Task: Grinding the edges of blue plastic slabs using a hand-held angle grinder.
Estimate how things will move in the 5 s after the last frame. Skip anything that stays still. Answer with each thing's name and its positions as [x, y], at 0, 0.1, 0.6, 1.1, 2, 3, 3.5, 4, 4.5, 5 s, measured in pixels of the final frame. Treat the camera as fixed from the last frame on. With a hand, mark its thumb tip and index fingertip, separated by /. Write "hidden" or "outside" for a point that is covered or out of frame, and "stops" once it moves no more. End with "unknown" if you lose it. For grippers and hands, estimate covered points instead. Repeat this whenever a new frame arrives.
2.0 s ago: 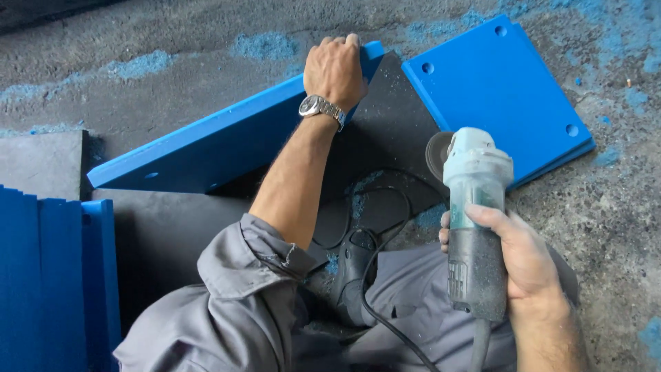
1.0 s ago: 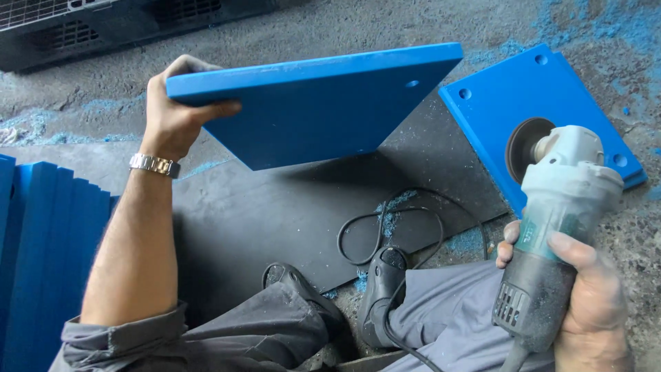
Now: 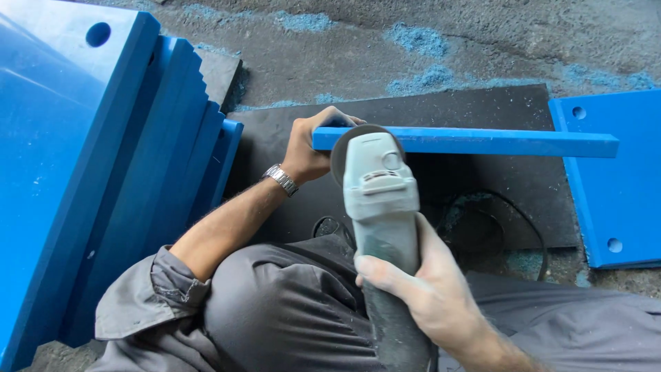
corded angle grinder: [387, 243] [364, 241] [642, 227] [609, 259] outside [651, 339] [650, 339] outside hidden hidden
blue plastic slab with corner holes: [465, 143] [463, 142] [457, 145] [442, 148] [450, 73] hidden hidden hidden [477, 87] [376, 92]
left hand: [362, 156]/[353, 128] [361, 155]/[354, 129] [365, 158]/[361, 134] [363, 159]/[359, 135] [363, 50]/[352, 9] unknown
right hand: [369, 263]/[376, 229] [342, 254]/[352, 224] [525, 243]/[511, 225] [513, 260]/[505, 229] outside [541, 334]/[595, 356] [543, 333]/[574, 354] [552, 328]/[582, 357] [634, 168]/[645, 163] [442, 160]/[443, 169]

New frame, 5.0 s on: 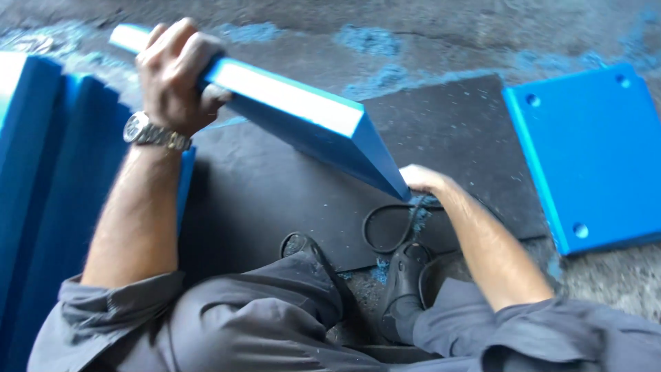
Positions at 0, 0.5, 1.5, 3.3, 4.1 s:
blue plastic slab with corner holes: [294, 124] [303, 122] outside hidden hidden
blue plastic slab with corner holes: [591, 157] [591, 157] [591, 157] [591, 157] [580, 167]
left hand: [238, 92]/[216, 55] [345, 160]/[314, 129] outside outside [324, 317]/[322, 304]
right hand: [390, 177]/[394, 185] [347, 219]/[344, 239] [62, 102]/[134, 88] [480, 197]/[493, 192] [507, 233]/[534, 236]

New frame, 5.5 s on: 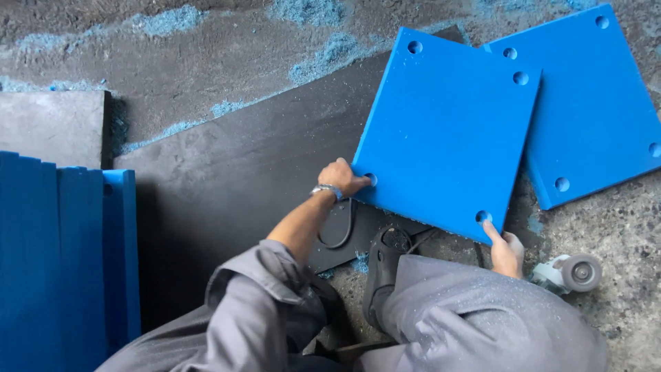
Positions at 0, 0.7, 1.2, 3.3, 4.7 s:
corded angle grinder: [558, 276] hidden hidden hidden [596, 212]
blue plastic slab with corner holes: [447, 134] [371, 221] [370, 131] [361, 168] [352, 155]
left hand: [369, 179]/[342, 167] [250, 219]/[240, 244] [265, 189]/[227, 133] [315, 163]/[303, 129] [310, 166]/[305, 128]
right hand: [487, 223]/[487, 227] [517, 186]/[509, 157] [524, 52]/[507, 45] unknown

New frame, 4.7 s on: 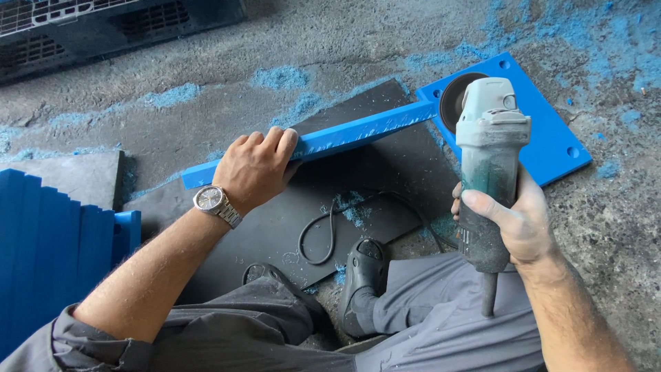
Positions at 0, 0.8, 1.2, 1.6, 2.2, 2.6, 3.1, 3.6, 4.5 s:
corded angle grinder: [487, 170] [484, 171] [485, 171] [469, 175] [446, 185] [472, 172] [441, 178] [422, 186] [314, 220]
blue plastic slab with corner holes: [320, 143] [321, 142] [323, 144] [323, 146] [319, 146] [323, 145] [319, 148] [307, 147] [332, 133]
left hand: [293, 165]/[289, 135] [296, 163]/[291, 138] [297, 163]/[294, 140] [294, 161]/[294, 138] [293, 158]/[295, 139] [289, 156]/[292, 135] [257, 180]/[227, 158] [247, 177]/[219, 159] [245, 174]/[224, 157]
right hand: [469, 195]/[474, 163] [463, 196]/[468, 166] [460, 196]/[467, 167] [444, 202]/[456, 173] [423, 209]/[434, 177] [444, 195]/[452, 166] [415, 203]/[424, 170] [395, 213]/[405, 182] [302, 251]/[317, 212]

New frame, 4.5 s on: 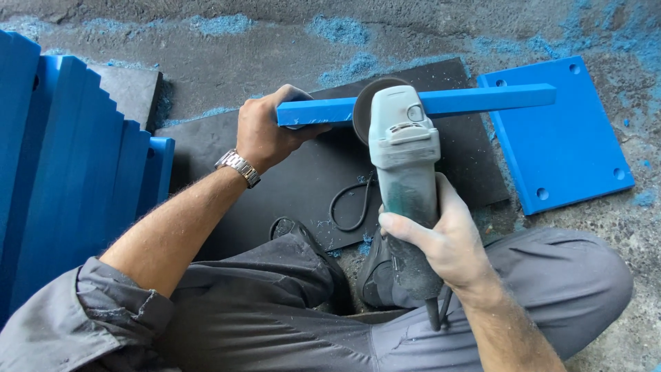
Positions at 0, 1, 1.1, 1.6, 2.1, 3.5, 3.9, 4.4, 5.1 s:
corded angle grinder: [406, 188] [433, 189] [439, 185] [434, 190] [362, 189] [371, 187] [367, 195] [419, 193] [637, 220]
blue plastic slab with corner holes: [429, 103] [387, 115] [395, 112] [386, 113] [411, 109] [418, 116] [414, 114] [455, 112] [436, 112]
left hand: [322, 127]/[306, 104] [323, 132]/[304, 112] [322, 132]/[304, 110] [322, 131]/[302, 109] [319, 130]/[300, 108] [317, 134]/[302, 109] [320, 134]/[302, 109] [322, 134]/[306, 111] [363, 126]/[379, 92]
right hand: [392, 217]/[405, 182] [412, 210]/[428, 178] [416, 210]/[431, 178] [413, 213]/[427, 180] [354, 205]/[368, 177] [346, 211]/[362, 183] [342, 223]/[357, 191] [402, 210]/[406, 185] [657, 222]/[609, 214]

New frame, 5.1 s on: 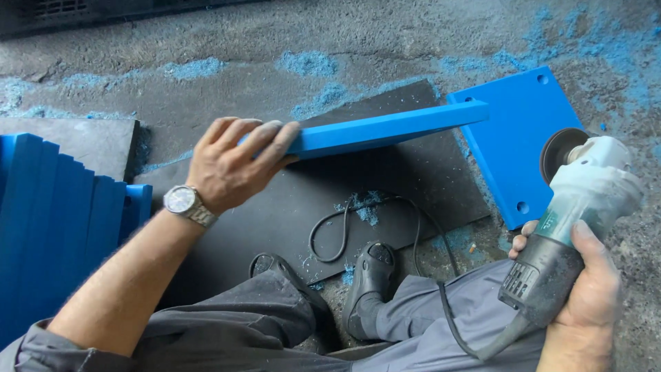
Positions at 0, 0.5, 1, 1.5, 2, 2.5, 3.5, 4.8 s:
corded angle grinder: [570, 225] [565, 219] [571, 223] [559, 235] [547, 229] [519, 231] [471, 189] [387, 200]
blue plastic slab with corner holes: [356, 136] [339, 153] [323, 120] [390, 110] [321, 133] [322, 136] [321, 153] [321, 156]
left hand: [288, 156]/[293, 123] [423, 148]/[455, 118] [471, 93]/[461, 74] [351, 81]/[320, 43] [230, 152]/[208, 132] [236, 160]/[213, 142] [243, 182]/[225, 164] [244, 182]/[224, 165]
right hand: [586, 227]/[546, 219] [579, 223]/[538, 213] [591, 224]/[543, 209] [580, 239]/[536, 221] [548, 246]/[529, 223] [506, 241]/[505, 214] [453, 194]/[465, 170] [376, 213]/[388, 185]

